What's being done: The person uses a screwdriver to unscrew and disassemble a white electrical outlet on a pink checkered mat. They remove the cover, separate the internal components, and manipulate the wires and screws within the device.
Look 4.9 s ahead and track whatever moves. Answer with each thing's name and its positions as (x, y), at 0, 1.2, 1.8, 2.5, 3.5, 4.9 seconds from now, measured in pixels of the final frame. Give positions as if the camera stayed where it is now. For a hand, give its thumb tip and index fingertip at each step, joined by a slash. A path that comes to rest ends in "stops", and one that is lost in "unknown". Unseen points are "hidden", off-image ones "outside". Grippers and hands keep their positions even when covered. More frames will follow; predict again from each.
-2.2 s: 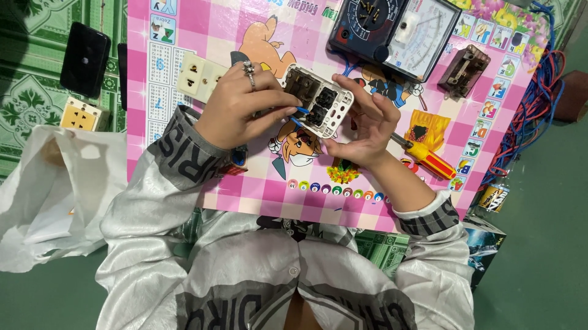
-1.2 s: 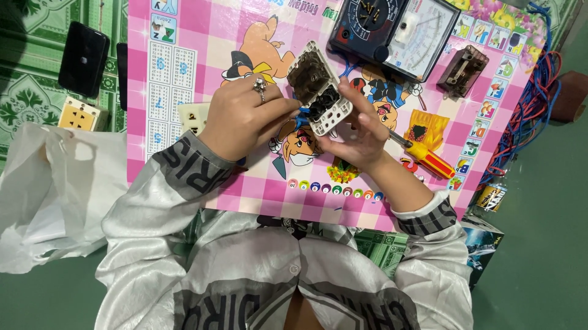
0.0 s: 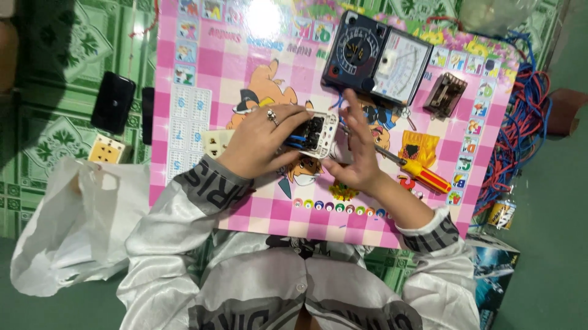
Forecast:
left hand: (304, 148)/(310, 113) (295, 152)/(301, 116) (295, 154)/(300, 117) (295, 153)/(298, 116) (306, 172)/(296, 137) (299, 152)/(301, 147)
right hand: (320, 164)/(348, 126) (358, 49)/(357, 43) (348, 45)/(354, 42) (316, 142)/(319, 143) (298, 150)/(298, 153) (307, 132)/(320, 136)

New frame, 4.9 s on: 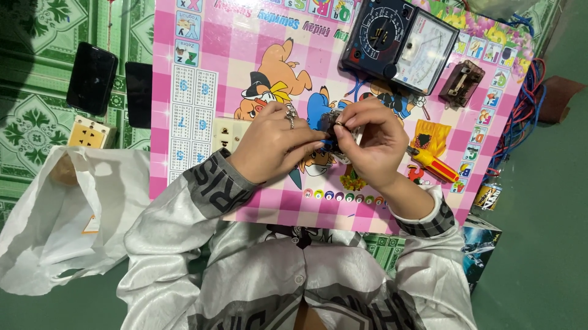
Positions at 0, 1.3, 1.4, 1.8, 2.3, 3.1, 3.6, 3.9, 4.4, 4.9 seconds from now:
red and yellow screwdriver: (419, 155) hidden hidden hidden hidden (432, 160) (562, 163) (467, 184) (455, 187) (452, 189)
left hand: (323, 143)/(323, 138) (338, 151)/(329, 139) (337, 150)/(329, 139) (338, 151)/(334, 138) (336, 149)/(333, 136) (339, 151)/(335, 134) stops
right hand: (335, 123)/(349, 127) (350, 135)/(332, 129) (350, 135)/(332, 128) (343, 135)/(334, 126) (344, 141)/(335, 132) (453, 189)/(471, 170) outside/(561, 161) (558, 227)/(505, 166) (506, 237)/(466, 172) (469, 227)/(476, 169)

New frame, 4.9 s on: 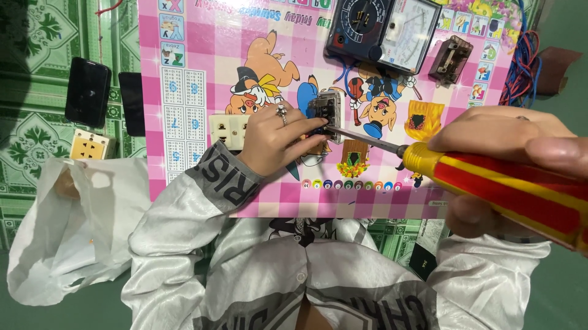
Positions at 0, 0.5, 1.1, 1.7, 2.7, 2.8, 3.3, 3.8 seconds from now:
red and yellow screwdriver: (434, 163) (426, 174) (444, 182) (431, 174) (424, 183) (422, 178) (426, 168) (434, 171)
right hand: (448, 197)/(451, 138) (400, 209)/(410, 151) (456, 199)/(451, 165) (438, 209)/(426, 152) (416, 199)/(421, 176) (415, 189)/(414, 172) (417, 188)/(418, 148) (421, 197)/(405, 145)

